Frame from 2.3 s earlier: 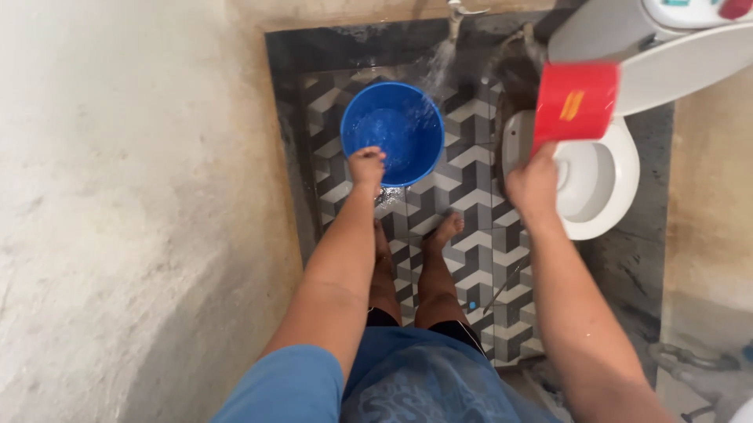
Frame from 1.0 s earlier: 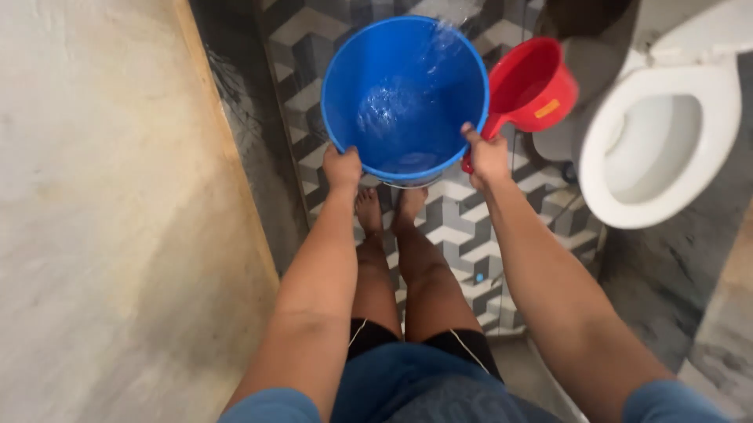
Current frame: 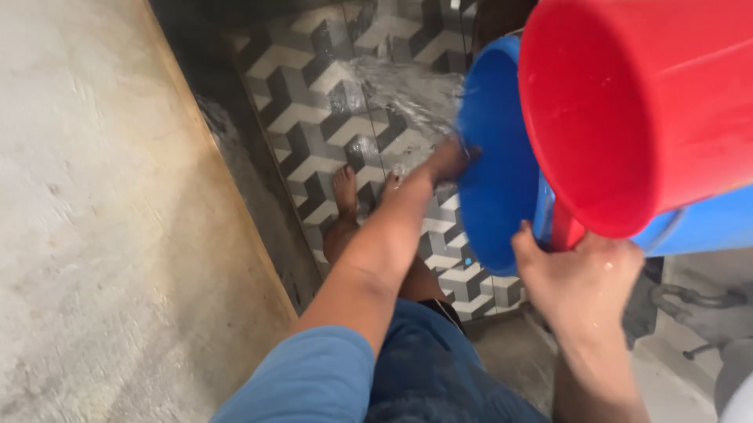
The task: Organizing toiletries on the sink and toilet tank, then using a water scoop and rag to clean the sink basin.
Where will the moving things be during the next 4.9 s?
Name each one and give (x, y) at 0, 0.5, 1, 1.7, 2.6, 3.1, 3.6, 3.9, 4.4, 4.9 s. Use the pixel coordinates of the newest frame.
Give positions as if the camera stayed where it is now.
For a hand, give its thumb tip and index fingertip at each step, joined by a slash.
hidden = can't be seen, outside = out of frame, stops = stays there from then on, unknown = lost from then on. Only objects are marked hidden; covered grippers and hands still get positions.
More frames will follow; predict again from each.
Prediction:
blue plastic bucket: (518, 176) (605, 222) (611, 233) (358, 104) (353, 87) stops
red water scoop: (629, 112) (617, 121) (628, 123) (388, 96) (354, 107) stops
left hand: (478, 148)/(470, 143) (522, 169)/(513, 162) (515, 174)/(509, 172) (295, 120)/(287, 102) outside (361, 7)/(361, 8) (402, 27)/(384, 3) (387, 87)/(378, 70) (444, 135)/(457, 119) (463, 199)/(465, 182)
right hand: (522, 224)/(554, 227) (544, 226)/(571, 213) (559, 232)/(595, 237) (398, 138)/(402, 121) outside (440, 28)/(434, 24) (505, 290)/(497, 285) (461, 377)/(456, 369) outside (610, 415)/outside

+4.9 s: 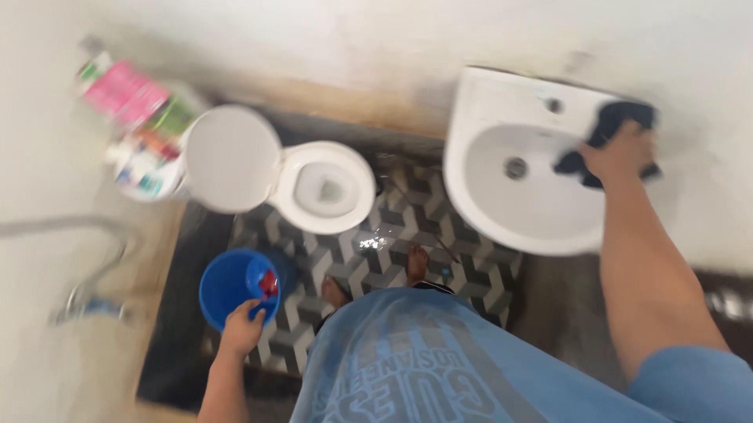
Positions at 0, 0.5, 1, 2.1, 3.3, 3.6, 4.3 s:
red water scoop: (268, 283) (268, 283) (268, 283) (268, 283) (238, 306) (243, 306) (251, 300)
dark rag: (609, 141) (441, 173) (201, 358) (216, 395) outside outside outside
left hand: (260, 309)/(255, 299) (236, 349)/(228, 347) (159, 354)/(153, 351) (230, 363)/(248, 359) (229, 413)/(240, 407) (231, 407)/(243, 401) (234, 409)/(246, 403)
right hand: (583, 145)/(636, 118) (501, 162)/(519, 151) (256, 306)/(251, 298) (241, 320)/(244, 320) (230, 349)/(240, 345) (233, 348)/(242, 342) (241, 340)/(251, 335)

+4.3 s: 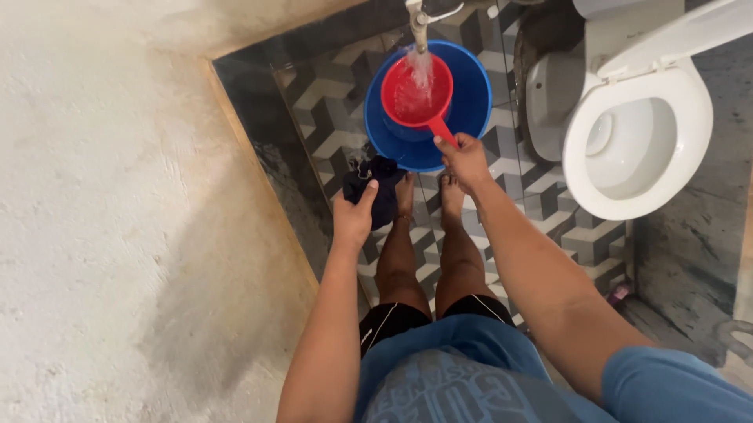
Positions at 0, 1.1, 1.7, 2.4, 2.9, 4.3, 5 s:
red water scoop: (416, 92) (705, 343) outside outside outside outside outside
dark rag: (374, 188) (595, 309) outside (586, 419) outside outside outside
left hand: (375, 180)/(373, 184) (607, 329)/(594, 310) outside (593, 416)/(601, 410) outside outside outside
right hand: (437, 137)/(448, 148) outside outside outside outside outside outside

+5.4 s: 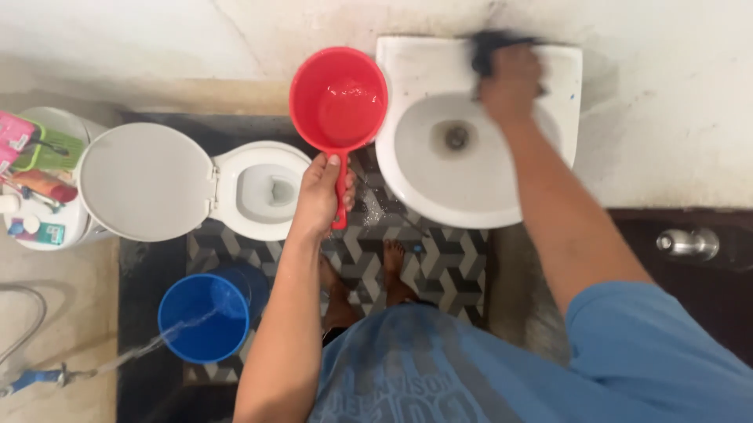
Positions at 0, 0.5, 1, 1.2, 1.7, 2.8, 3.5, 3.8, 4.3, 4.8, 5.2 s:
red water scoop: (339, 102) (317, 94) (311, 105) (315, 103) (303, 103) (299, 113) (322, 103) (329, 94) (329, 83) (306, 82) (309, 91)
dark rag: (500, 53) (394, 124) (434, 49) (403, 155) (434, 120) (484, 117) (422, 144) (408, 145) (542, 137) (541, 91) (540, 56)
left hand: (337, 155)/(348, 164) (317, 149)/(329, 156) (314, 155)/(326, 162) (316, 153)/(328, 161) (308, 158)/(322, 165) (305, 165)/(319, 172) (324, 152)/(338, 159) (331, 146)/(344, 151) (329, 139)/(344, 145) (310, 139)/(324, 147) (313, 145)/(323, 155)
right hand: (480, 87)/(488, 67) (400, 156)/(391, 125) (442, 72)/(445, 48) (408, 174)/(407, 147) (432, 133)/(441, 110) (452, 127)/(476, 104) (419, 132)/(430, 117) (406, 150)/(413, 131) (533, 174)/(537, 143) (359, 124)/(351, 109) (530, 85)/(540, 58)

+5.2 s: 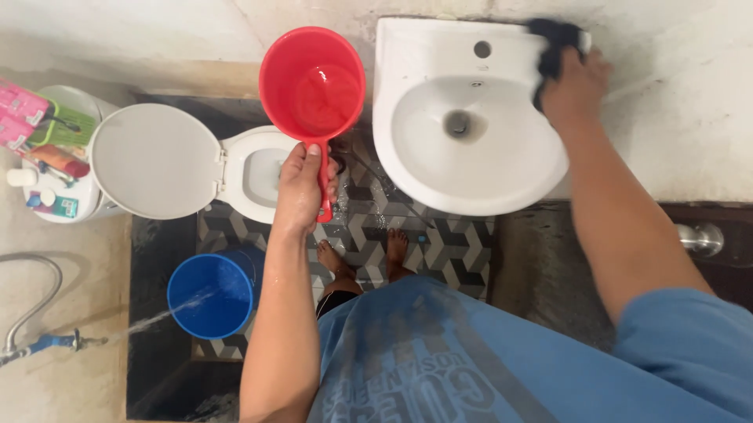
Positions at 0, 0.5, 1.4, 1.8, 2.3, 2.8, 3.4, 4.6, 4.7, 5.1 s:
red water scoop: (312, 87) (360, 69) (286, 92) (280, 97) (279, 104) (280, 101) (267, 95) (359, 55) (355, 50) (349, 48)
dark rag: (555, 49) (389, 154) (368, 94) (364, 87) (404, 27) (485, 177) (388, 123) (530, 96) (514, 127) (504, 89)
left hand: (316, 143)/(326, 153) (351, 128)/(361, 140) (290, 146)/(304, 154) (287, 152)/(302, 162) (288, 163)/(301, 169) (292, 153)/(306, 158) (282, 153)/(295, 153) (348, 108)/(357, 121) (346, 104)/(357, 116) (346, 103)/(356, 112)
right hand: (544, 80)/(555, 52) (389, 149)/(402, 143) (379, 93)/(367, 77) (376, 89)/(378, 63) (407, 46)/(410, 25) (489, 194)/(477, 167) (376, 113)/(360, 95) (544, 97)/(557, 71) (528, 130)/(542, 103) (523, 84)/(535, 60)

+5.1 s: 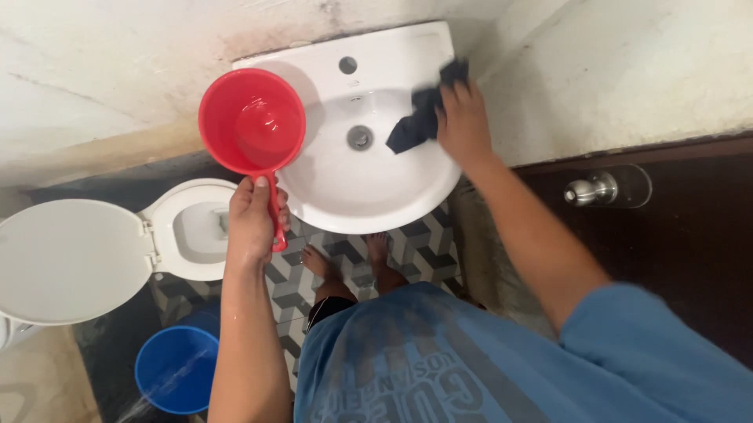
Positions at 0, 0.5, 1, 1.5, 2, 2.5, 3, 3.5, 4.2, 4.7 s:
red water scoop: (252, 123) (254, 131) (243, 141) (202, 150) (190, 163) (164, 154) (211, 167) (280, 134) (292, 130) (275, 144)
dark rag: (424, 112) (433, 116) (427, 95) (445, 93) (450, 87) (450, 83) (447, 93) (455, 94) (454, 135) (347, 180)
left hand: (264, 175)/(278, 180) (261, 187)/(276, 194) (252, 192)/(268, 199) (219, 202)/(235, 207) (209, 214)/(226, 217) (187, 208)/(206, 210) (224, 218)/(241, 221) (289, 186)/(306, 190) (304, 187)/(319, 187) (284, 196)/(299, 197)
right hand: (440, 104)/(444, 79) (445, 122)/(450, 92) (441, 63)/(444, 39) (460, 64)/(463, 42) (465, 60)/(468, 40) (466, 62)/(471, 42) (460, 70)/(464, 48) (466, 76)/(469, 50) (474, 141)/(475, 119) (347, 191)/(341, 169)

